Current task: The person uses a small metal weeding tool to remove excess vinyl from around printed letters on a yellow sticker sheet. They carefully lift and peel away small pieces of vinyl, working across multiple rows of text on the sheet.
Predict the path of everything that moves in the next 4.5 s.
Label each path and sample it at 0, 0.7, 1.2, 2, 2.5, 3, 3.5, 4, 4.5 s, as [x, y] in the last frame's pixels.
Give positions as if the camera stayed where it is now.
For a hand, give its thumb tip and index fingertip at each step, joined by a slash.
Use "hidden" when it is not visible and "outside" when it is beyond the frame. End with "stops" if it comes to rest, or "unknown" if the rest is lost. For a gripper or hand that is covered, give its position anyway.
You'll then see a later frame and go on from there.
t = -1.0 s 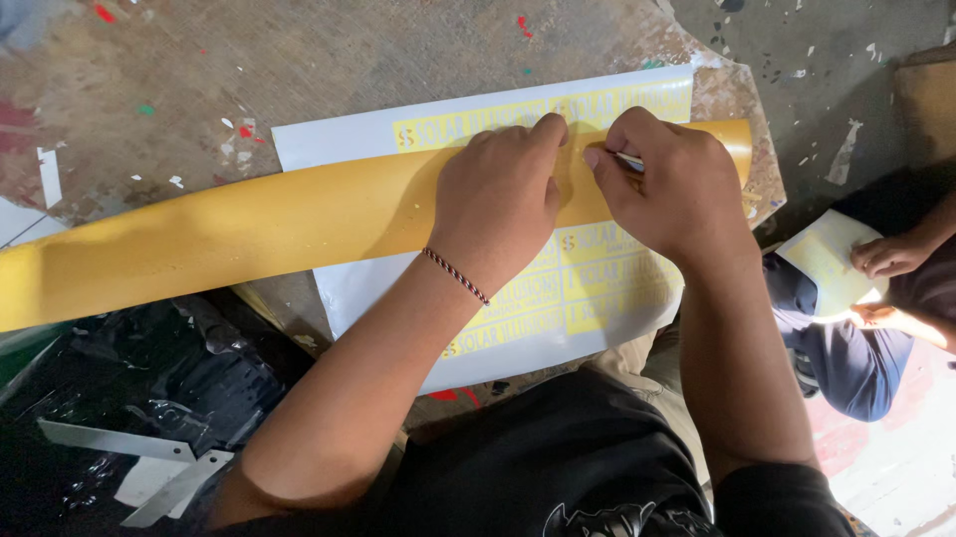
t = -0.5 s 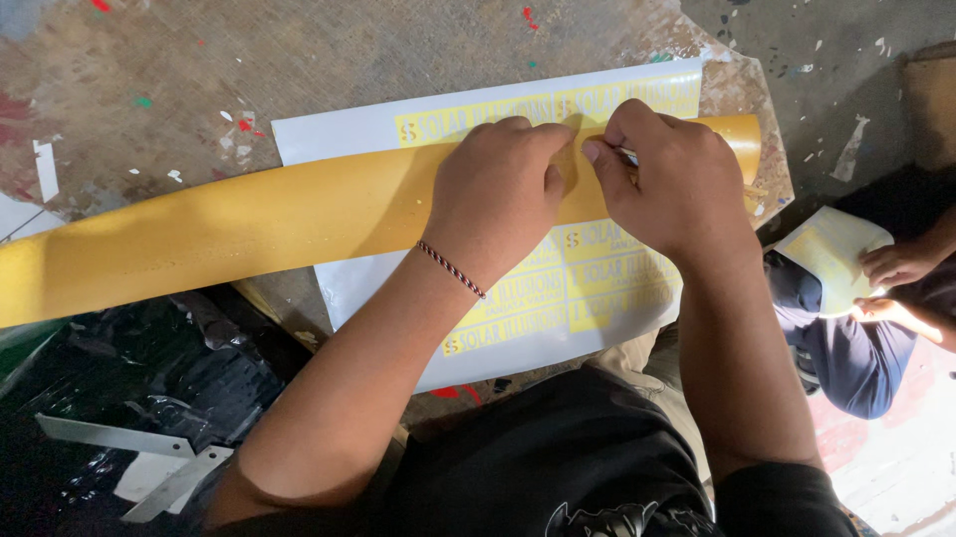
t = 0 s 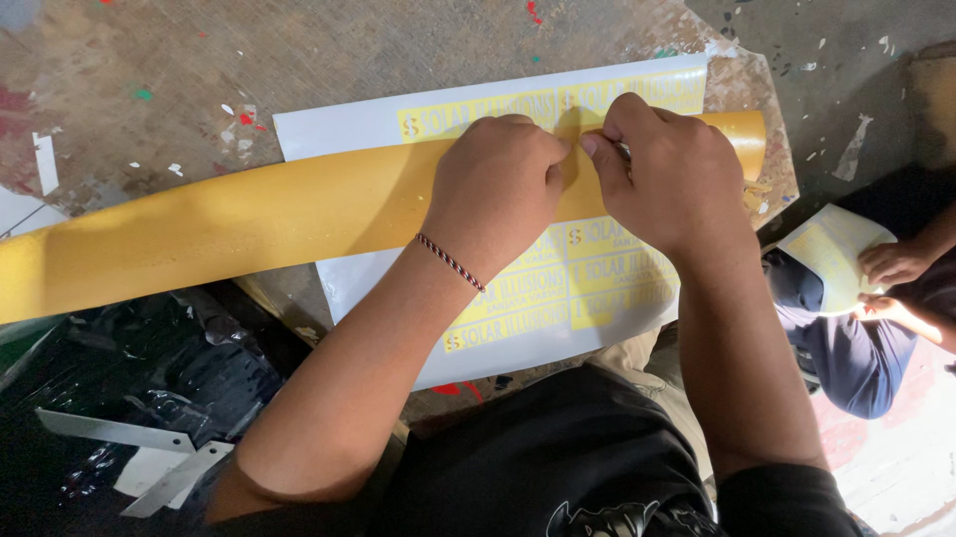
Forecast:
small metal weeding tool: [624, 151] [622, 148] [620, 147] [621, 148] [635, 149] [621, 171] [624, 172] [601, 169] [599, 170]
left hand: [551, 167]/[538, 181] [549, 167]/[545, 177] [550, 166]/[549, 169] [550, 165]/[545, 175] [549, 167]/[549, 175] [542, 166]/[540, 180] [547, 166]/[548, 174] [547, 167]/[557, 163] [549, 166]/[545, 181]
right hand: [590, 139]/[620, 140] [588, 137]/[618, 137] [585, 134]/[616, 136] [584, 134]/[617, 135] [591, 136]/[624, 136] [601, 171]/[607, 147] [613, 183]/[613, 137] [599, 178]/[585, 154] [598, 179]/[589, 154]

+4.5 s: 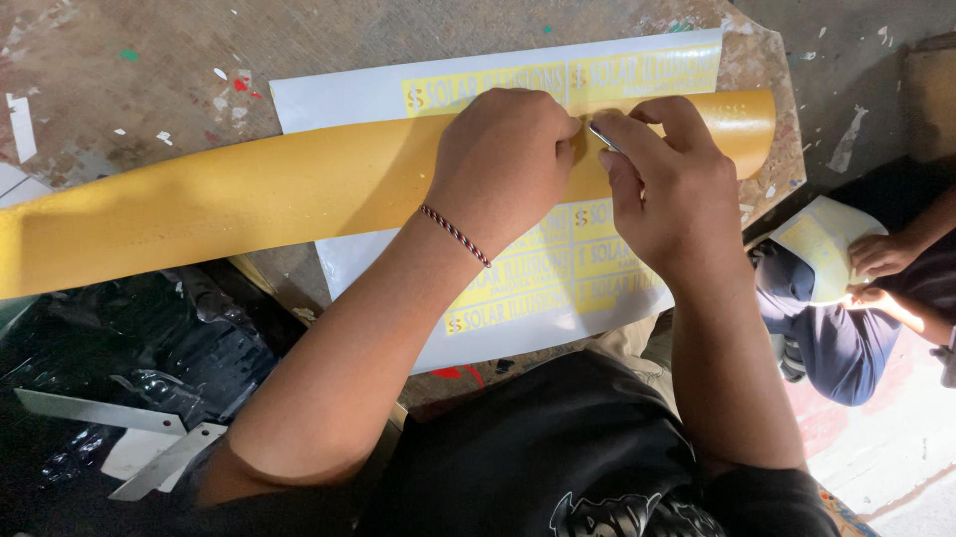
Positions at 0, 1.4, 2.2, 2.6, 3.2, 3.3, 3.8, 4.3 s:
small metal weeding tool: [612, 145] [641, 275] [627, 269] [626, 267] [625, 263] [626, 265] [653, 261] [673, 278]
left hand: [560, 139]/[554, 155] [594, 201]/[582, 194] [565, 236]/[542, 219] [566, 235]/[545, 218] [570, 237]/[554, 213] [575, 237]/[556, 209] [578, 239]/[558, 217] [589, 222]/[555, 218]
right hand: [611, 154]/[603, 126] [637, 283]/[616, 259] [616, 284]/[609, 254] [614, 282]/[607, 253] [613, 280]/[605, 249] [613, 282]/[605, 251] [645, 270]/[642, 249] [655, 279]/[669, 250]

